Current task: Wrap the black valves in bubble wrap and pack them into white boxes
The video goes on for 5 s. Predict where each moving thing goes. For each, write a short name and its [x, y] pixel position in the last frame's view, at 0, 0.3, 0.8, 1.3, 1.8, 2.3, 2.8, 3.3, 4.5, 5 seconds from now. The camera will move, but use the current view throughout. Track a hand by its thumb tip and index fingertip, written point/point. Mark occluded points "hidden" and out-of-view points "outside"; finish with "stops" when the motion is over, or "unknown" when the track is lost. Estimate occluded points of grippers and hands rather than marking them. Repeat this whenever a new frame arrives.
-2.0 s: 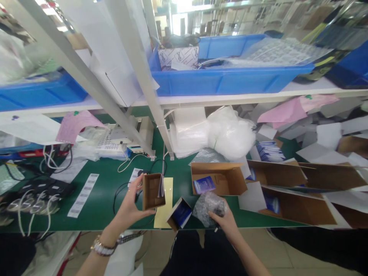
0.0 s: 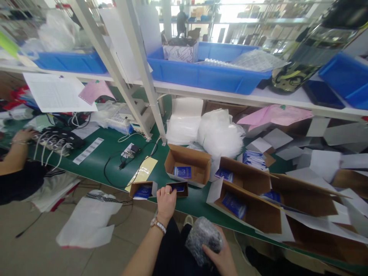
small white cardboard box: [178, 189] [176, 190] [180, 191] [178, 191] [177, 188] [180, 192] [181, 191] [181, 191] [181, 192] [184, 196]
bubble-wrapped black valve: [204, 242] [206, 243] [193, 214] [176, 194] [176, 191] [180, 190] [180, 191] [179, 190] hidden hidden
left hand: [174, 192]/[175, 194] [170, 185]/[171, 175] [174, 183]/[175, 186] [175, 181]/[175, 183] [176, 182]/[176, 183] [171, 197]/[179, 190] [174, 203]/[181, 196] [176, 203]/[183, 193] [175, 198]/[183, 186] [175, 206]/[185, 193]
right hand: [204, 243]/[209, 226] [206, 245]/[212, 229] [190, 219]/[197, 204] [183, 198]/[178, 186] [184, 197]/[181, 185] [186, 193]/[181, 186] [189, 198]/[187, 195] [186, 194]/[186, 192] [185, 192]/[182, 187] [193, 195]/[192, 189]

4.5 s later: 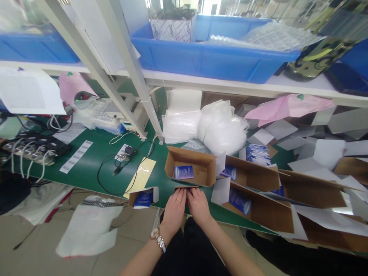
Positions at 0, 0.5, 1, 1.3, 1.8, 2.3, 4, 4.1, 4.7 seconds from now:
small white cardboard box: [186, 195] [189, 200] [186, 199] [186, 197] [186, 201] [188, 198] [152, 186] [143, 170] [158, 152]
left hand: [179, 204]/[187, 190] [180, 210]/[190, 196] [176, 212]/[179, 197] [183, 210]/[188, 200] [174, 208]/[180, 208] [184, 205]/[187, 191] [101, 183]/[105, 185] [102, 175]/[107, 177] [114, 160]/[115, 155]
right hand: [190, 195]/[186, 191] [199, 198]/[197, 191] [193, 194]/[191, 188] [193, 194]/[188, 189] [190, 212]/[186, 196] [190, 209]/[185, 193] [140, 186]/[148, 168] [137, 173]/[143, 158] [156, 155]/[158, 144]

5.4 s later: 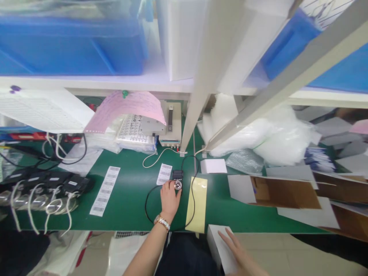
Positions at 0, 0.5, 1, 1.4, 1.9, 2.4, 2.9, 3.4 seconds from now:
small white box with blue leaflet: [221, 247] [228, 225] [229, 224] [230, 216] [230, 216] [230, 216] [230, 216] hidden
yellow backing sheet: [197, 205] [197, 203] [188, 195] [185, 197] [183, 204] stops
black valve with cable: [178, 180] [178, 181] [178, 181] [178, 181] [178, 182] [172, 181] [198, 242] outside
left hand: [178, 189]/[176, 183] [198, 236]/[203, 225] [189, 217]/[187, 204] [194, 215]/[191, 204] [190, 201]/[184, 196] [180, 186]/[175, 190] outside/[185, 252] unknown
right hand: outside/[220, 233] [222, 213]/[223, 210] [246, 224]/[235, 217] [258, 223]/[250, 210] [274, 252]/[265, 240] [280, 262]/[269, 252] outside/[190, 251] outside

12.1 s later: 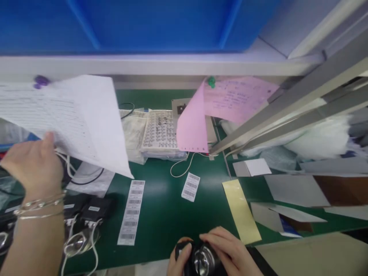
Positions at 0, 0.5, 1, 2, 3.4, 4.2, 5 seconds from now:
black valve with cable: [198, 259] [211, 252] [208, 251] outside hidden outside outside
right hand: [210, 245]/[197, 243] [214, 232]/[213, 240] [225, 265]/[207, 235] unknown

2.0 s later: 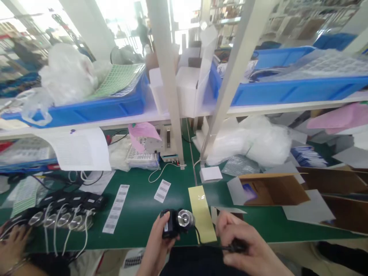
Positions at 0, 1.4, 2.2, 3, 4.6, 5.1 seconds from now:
black valve with cable: [177, 222] [222, 233] [198, 209] [237, 232] hidden [200, 252]
clear bubble wrap bag: [240, 166] [240, 166] [240, 166] [240, 166] [203, 187] [166, 218]
left hand: [171, 212]/[172, 214] [217, 216]/[207, 211] [191, 205]/[190, 198] unknown
right hand: [225, 248]/[227, 250] outside [228, 275]/outside [248, 250]/[239, 229] unknown

